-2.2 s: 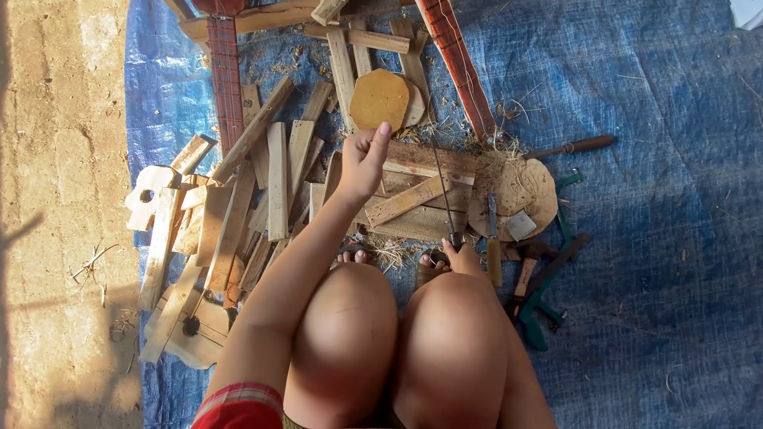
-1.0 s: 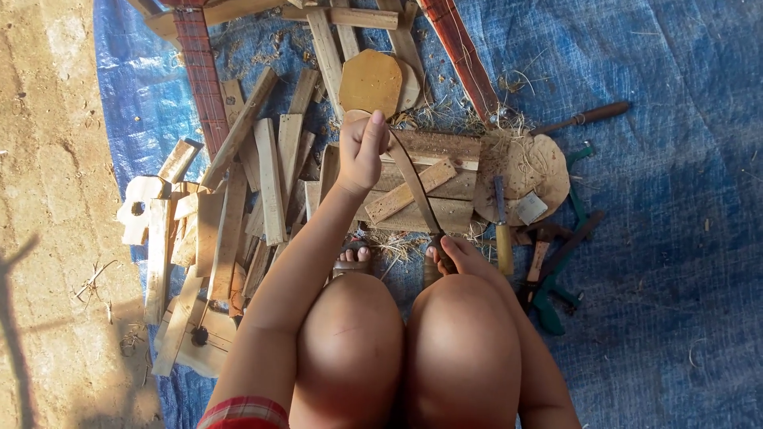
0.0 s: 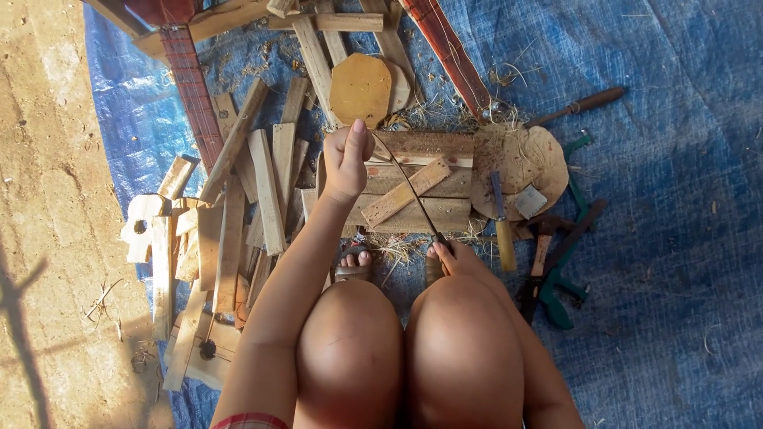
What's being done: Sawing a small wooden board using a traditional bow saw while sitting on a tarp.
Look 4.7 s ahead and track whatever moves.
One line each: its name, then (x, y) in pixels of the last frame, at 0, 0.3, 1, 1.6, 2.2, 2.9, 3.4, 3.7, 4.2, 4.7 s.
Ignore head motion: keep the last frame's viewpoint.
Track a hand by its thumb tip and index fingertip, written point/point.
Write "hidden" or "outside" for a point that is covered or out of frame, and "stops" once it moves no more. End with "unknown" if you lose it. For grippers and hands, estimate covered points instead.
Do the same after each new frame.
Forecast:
curved sickle knife: (421, 207) (416, 205) (419, 206) (414, 209) (412, 210) (414, 216) (414, 216) (405, 215) (405, 215) (411, 218)
thin wooden stick: (377, 158) (374, 159) (376, 163) (367, 156) (366, 159) (367, 160) (354, 162) (360, 160) (367, 162) (351, 171)
left hand: (357, 120)/(359, 165) (353, 119)/(354, 166) (353, 123)/(354, 166) (336, 121)/(339, 163) (334, 122)/(338, 163) (329, 129)/(332, 169) (300, 127)/(311, 168) (314, 128)/(321, 170) (312, 133)/(322, 174) (272, 146)/(280, 187)
right hand: (437, 242)/(439, 262) (432, 242)/(432, 261) (430, 241)/(432, 265) (429, 244)/(426, 263) (429, 245)/(429, 266) (427, 252)/(428, 272) stops

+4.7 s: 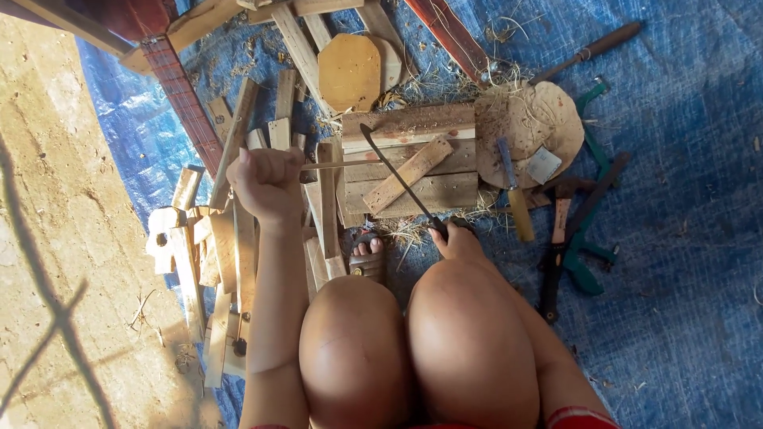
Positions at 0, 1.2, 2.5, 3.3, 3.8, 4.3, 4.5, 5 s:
thin wooden stick: (328, 164) (331, 157) hidden hidden (337, 146) (338, 153) (338, 153) (357, 149)
left hand: (239, 151)/(258, 191) (269, 143)/(285, 175) (351, 143)/(353, 186) (310, 116)/(318, 162) (304, 123)/(315, 162) (298, 128)/(311, 167) (301, 128)/(312, 168) (333, 127)/(334, 170)
right hand: (434, 230)/(444, 229) (432, 236)/(436, 246) (431, 237)/(440, 233) (437, 236)/(439, 257) (436, 233)/(437, 254) stops

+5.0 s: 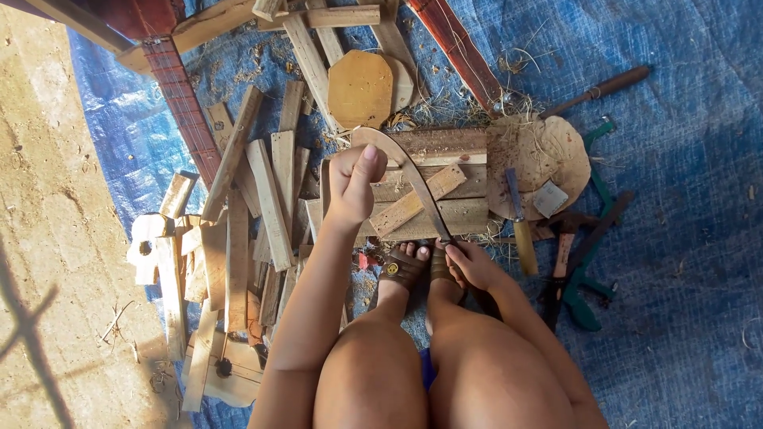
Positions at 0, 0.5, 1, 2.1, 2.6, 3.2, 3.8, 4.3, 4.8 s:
curved sickle knife: (434, 212) (440, 217) (439, 209) (443, 210) (447, 214) (435, 217) (438, 214) (465, 215) (445, 210)
thin wooden stick: (392, 169) (383, 170) hidden hidden hidden (368, 172) (324, 195) (330, 192) (347, 199)
left hand: (369, 145)/(365, 190) (353, 136)/(348, 180) (377, 136)/(372, 181) (383, 140)/(374, 183) (379, 140)/(371, 183) (335, 149)/(338, 189) (247, 193)/(254, 221) (259, 206)/(261, 216) (266, 205)/(277, 215)
right hand: (448, 246)/(449, 268) (454, 244)/(457, 270) (450, 243)/(452, 265) (459, 241)/(462, 263) (462, 242)/(464, 265) (453, 253)/(461, 256) (458, 255)/(472, 258) (476, 253)/(496, 256) (439, 217)/(439, 195)

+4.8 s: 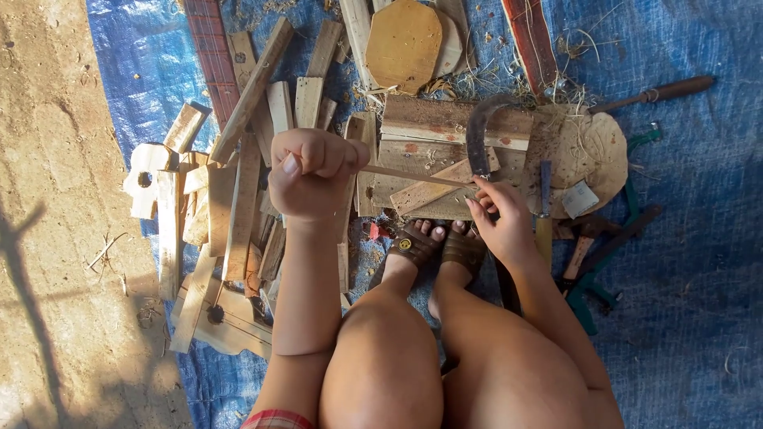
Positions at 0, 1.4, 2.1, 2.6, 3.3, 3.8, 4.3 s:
curved sickle knife: (486, 191) (486, 191) (486, 191) (486, 191) (486, 191) (486, 191) (502, 209)
thin wooden stick: (387, 172) (395, 173) (383, 173) (386, 172) (379, 166) (379, 151) (383, 125)
left hand: (293, 165)/(299, 175) (258, 147)/(287, 168) (242, 132)/(266, 167) (259, 145)/(277, 169) (251, 143)/(272, 168) (291, 125)/(306, 167) (320, 111)/(347, 142)
right hand: (469, 199)/(476, 175) (508, 193)/(504, 193) (588, 189)/(590, 194) (469, 203)/(470, 188) (576, 209)/(603, 189) (524, 224)/(532, 223) (486, 237)/(501, 234)

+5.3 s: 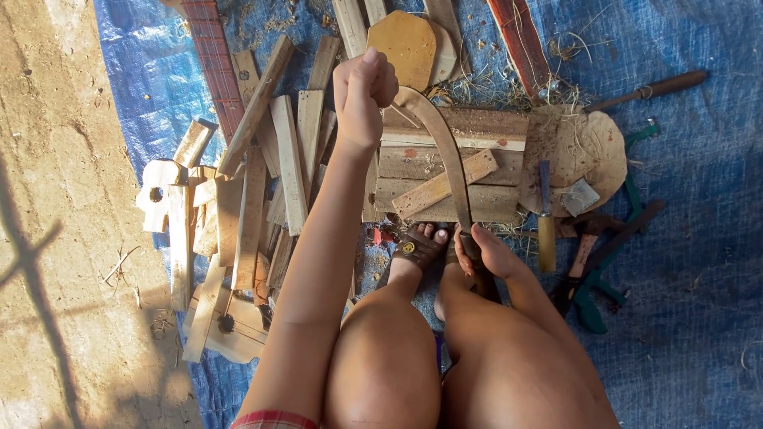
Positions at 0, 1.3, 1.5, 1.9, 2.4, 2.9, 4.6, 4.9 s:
curved sickle knife: (460, 197) (446, 187) (445, 187) (437, 189) (434, 190) (443, 188) stops
thin wooden stick: (399, 112) (398, 113) (393, 107) (371, 112) (378, 107) (392, 109) (392, 112) (398, 116)
left hand: (370, 56)/(371, 94) (373, 68)/(368, 100) (368, 64)/(369, 97) (337, 68)/(328, 103) (351, 66)/(335, 100) (370, 67)/(363, 96) (374, 65)/(370, 95) (375, 63)/(371, 94)
right hand: (476, 223)/(460, 247) (456, 210)/(452, 236) (456, 213)/(450, 239) (445, 211)/(445, 238) (443, 211)/(441, 235) (454, 214)/(448, 239) (456, 209)/(446, 239) (456, 206)/(447, 236)

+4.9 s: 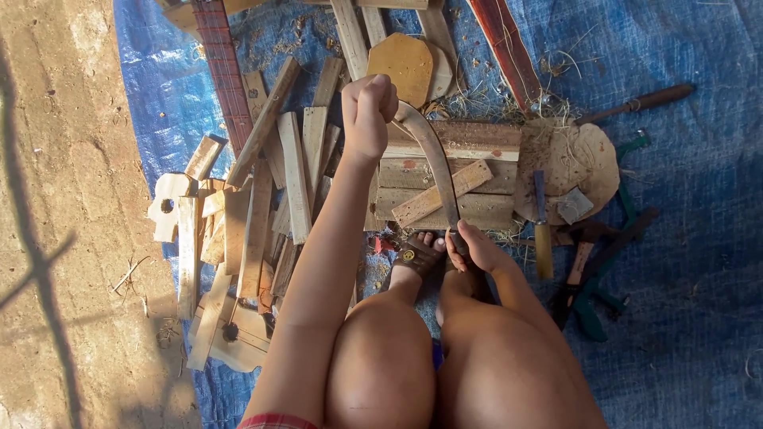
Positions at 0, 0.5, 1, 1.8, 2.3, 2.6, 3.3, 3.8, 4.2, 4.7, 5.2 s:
left hand: (377, 79)/(374, 107) (372, 81)/(370, 110) (386, 80)/(376, 112) (390, 78)/(390, 108) (387, 75)/(388, 103) (374, 76)/(371, 104) (382, 73)/(384, 102) (393, 72)/(396, 103) stops

